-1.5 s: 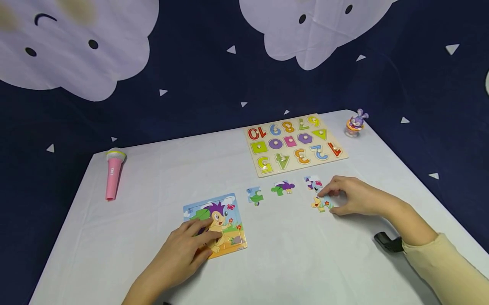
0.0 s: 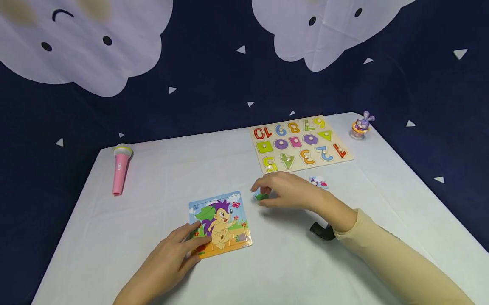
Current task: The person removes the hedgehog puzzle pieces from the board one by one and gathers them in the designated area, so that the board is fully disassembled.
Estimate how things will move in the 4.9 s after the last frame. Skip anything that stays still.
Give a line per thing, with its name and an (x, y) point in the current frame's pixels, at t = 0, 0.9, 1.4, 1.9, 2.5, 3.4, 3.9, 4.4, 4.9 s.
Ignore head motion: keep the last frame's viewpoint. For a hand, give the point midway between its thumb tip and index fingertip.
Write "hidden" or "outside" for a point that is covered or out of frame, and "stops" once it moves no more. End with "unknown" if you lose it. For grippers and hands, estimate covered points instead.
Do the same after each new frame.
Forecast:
jigsaw piece with hedgehog torso: (221, 223) (221, 223) (219, 223) (219, 223) (219, 223) (219, 223) (219, 222) (226, 220) (251, 213)
right hand: (257, 200) (219, 223) (217, 222) (217, 222) (216, 222) (218, 224) (221, 224) (225, 220) (253, 213)

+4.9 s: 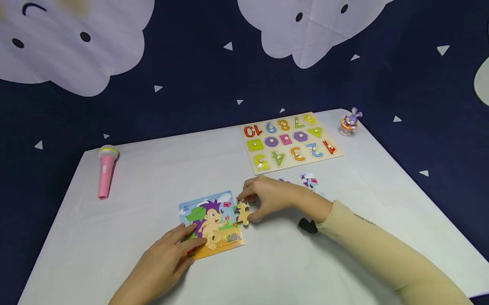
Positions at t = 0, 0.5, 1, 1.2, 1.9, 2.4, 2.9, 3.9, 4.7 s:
jigsaw piece with hedgehog torso: (242, 213) (276, 205) (286, 206) stops
left hand: (202, 253) (202, 253) (202, 253) (201, 253) (201, 254) (202, 254) (200, 253) (190, 261) (191, 260)
right hand: (244, 212) (276, 204) (286, 204) (286, 205) (290, 206) (292, 207) (269, 202) (200, 228) (197, 228)

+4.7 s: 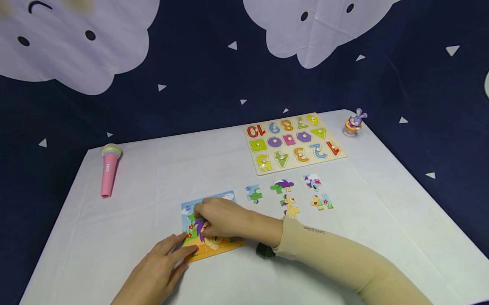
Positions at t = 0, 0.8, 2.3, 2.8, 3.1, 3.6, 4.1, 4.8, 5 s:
jigsaw piece with purple spines and red flower: (195, 228) (195, 226) (240, 208) (258, 210) (259, 213) (259, 214) (260, 215) hidden hidden
left hand: (194, 260) (193, 259) (194, 260) (194, 260) (194, 260) (194, 260) (193, 261) (211, 249) (213, 250)
right hand: (199, 228) (197, 229) (243, 209) (263, 211) (265, 214) (265, 216) (265, 216) (240, 224) (233, 231)

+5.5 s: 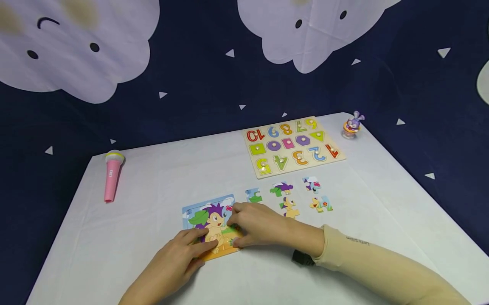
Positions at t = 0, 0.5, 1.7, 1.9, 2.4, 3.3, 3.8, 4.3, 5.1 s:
corner jigsaw piece with rock on orange ground: (231, 239) (231, 238) (244, 231) (255, 227) (286, 220) (323, 220) (329, 227) (334, 228) (335, 229)
right hand: (231, 237) (231, 238) (244, 230) (255, 227) (286, 220) (324, 219) (329, 226) (332, 228) (334, 228)

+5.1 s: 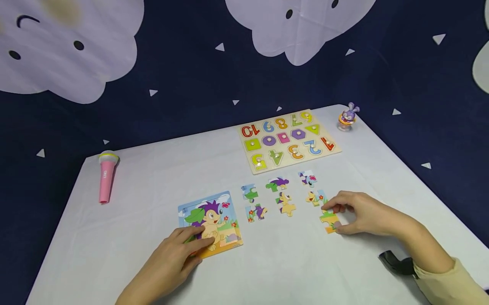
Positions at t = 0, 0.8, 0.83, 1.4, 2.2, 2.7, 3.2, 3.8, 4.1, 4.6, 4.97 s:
left hand: (210, 250) (209, 250) (209, 250) (210, 251) (194, 261) stops
right hand: (330, 221) (331, 220) (331, 220) (299, 211) (230, 233) (219, 237) (218, 244) stops

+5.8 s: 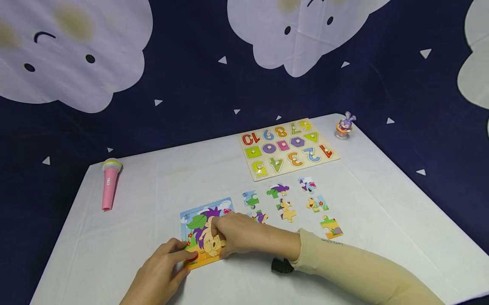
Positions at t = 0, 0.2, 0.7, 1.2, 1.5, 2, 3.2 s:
jigsaw piece with hedgehog feet: (213, 246) (214, 245) (224, 238) (246, 233) (263, 230) (286, 233) (297, 235)
right hand: (219, 251) (219, 249) (230, 239) (253, 233) (269, 230) (293, 234) (303, 237)

